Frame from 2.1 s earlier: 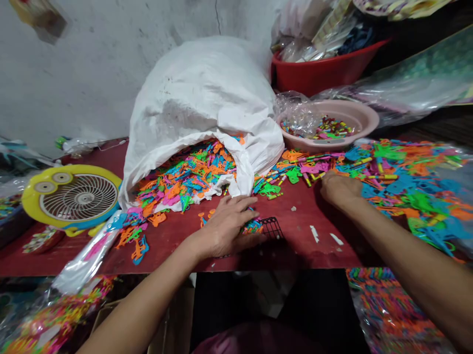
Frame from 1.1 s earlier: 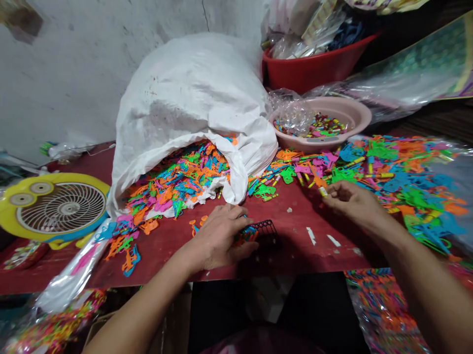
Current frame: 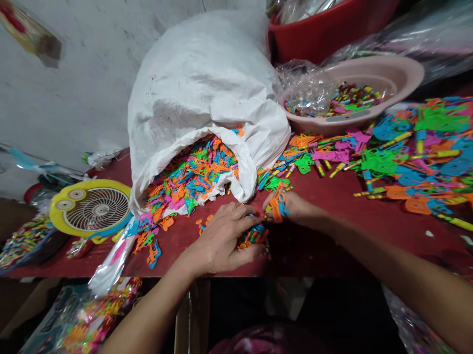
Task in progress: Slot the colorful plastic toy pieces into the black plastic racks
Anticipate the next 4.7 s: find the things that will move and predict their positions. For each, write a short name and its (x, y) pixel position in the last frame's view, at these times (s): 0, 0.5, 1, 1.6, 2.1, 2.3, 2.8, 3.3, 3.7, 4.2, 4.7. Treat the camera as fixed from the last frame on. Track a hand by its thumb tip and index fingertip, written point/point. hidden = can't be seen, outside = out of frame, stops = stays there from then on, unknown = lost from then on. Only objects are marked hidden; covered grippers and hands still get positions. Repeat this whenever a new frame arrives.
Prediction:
black plastic rack: (250, 241) (263, 233) (257, 233) (255, 237) (265, 235) (268, 235) (265, 237) (246, 240) (242, 242) (249, 250) (247, 256)
blue and orange toy gun: (276, 206) (277, 203) (274, 204) (262, 223) (262, 218) (262, 217) (259, 223) (258, 229) (261, 229) (259, 217) (254, 223)
left hand: (263, 248)/(268, 224) (260, 249)/(266, 223) (259, 252)/(265, 220) (260, 247)/(266, 223) (261, 247)/(262, 208) (259, 249)/(259, 203) (256, 228)/(265, 202) (257, 210)/(260, 213) (258, 211)/(261, 214) (249, 254)/(230, 206) (250, 246)/(247, 210)
right hand: (265, 218)/(268, 216) (274, 209)/(278, 212) (273, 207)/(272, 214) (258, 223)/(257, 224) (257, 224)/(261, 221) (257, 225)/(263, 226) (257, 228)/(258, 229) (259, 228)/(259, 227) (256, 228)/(251, 226) (258, 226)/(258, 228) (252, 230)/(253, 227)

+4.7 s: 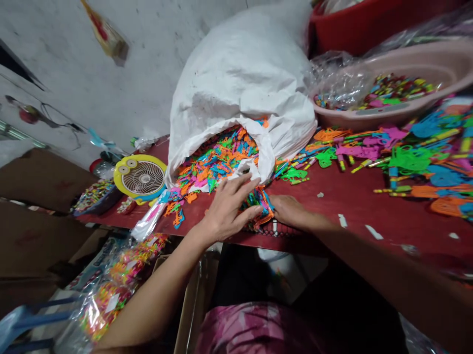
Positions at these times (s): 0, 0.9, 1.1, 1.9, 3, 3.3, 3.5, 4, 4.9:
black plastic rack: (255, 224) (251, 227) (255, 227) (255, 217) (246, 218) (240, 222) (238, 222) (237, 224) (245, 219)
green toy gun: hidden hidden hidden hidden (298, 215) (285, 210) (281, 210) (266, 203) (255, 202)
left hand: (259, 208)/(260, 181) (259, 193)/(265, 193) (257, 192)/(263, 192) (255, 183)/(260, 176) (261, 193)/(265, 197) (258, 192)/(263, 197) (259, 193)/(264, 199) (266, 210)/(270, 209) (259, 206)/(263, 208)
right hand: (263, 209)/(264, 208) (264, 213)/(261, 206) (276, 212)/(271, 204) unknown

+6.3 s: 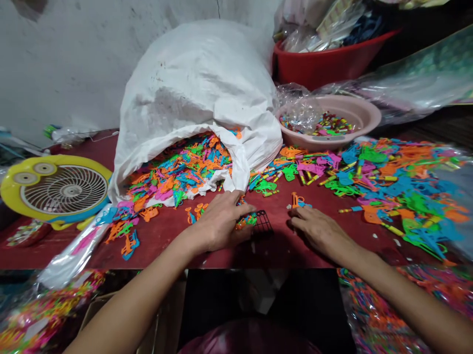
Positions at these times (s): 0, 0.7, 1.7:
blue and orange toy gun: (299, 203) (295, 201) (259, 193)
right hand: (296, 224)/(290, 227) (310, 215)/(302, 211) (255, 205)/(258, 208)

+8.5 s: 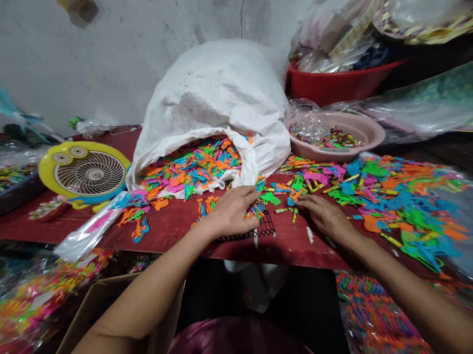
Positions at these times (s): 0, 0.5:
right hand: (309, 209)/(297, 206) (296, 212)/(297, 207)

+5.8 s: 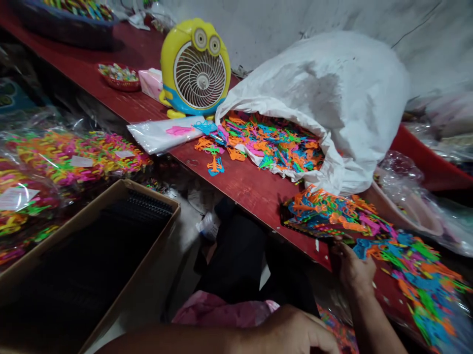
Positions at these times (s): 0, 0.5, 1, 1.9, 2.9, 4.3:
black plastic rack: (318, 224) (318, 224) (318, 224) (320, 228) (313, 222) (329, 229)
blue toy gun with orange trigger: (364, 248) (372, 252) (363, 246) (358, 240) hidden hidden
left hand: outside outside (351, 317)/(341, 321) (340, 294)/(327, 295) (328, 281)/(314, 283) (300, 234)/(302, 229)
right hand: (338, 241)/(344, 240) (349, 245)/(346, 243) (352, 255)/(355, 261) (350, 255)/(342, 252) (340, 245)/(332, 244) unknown

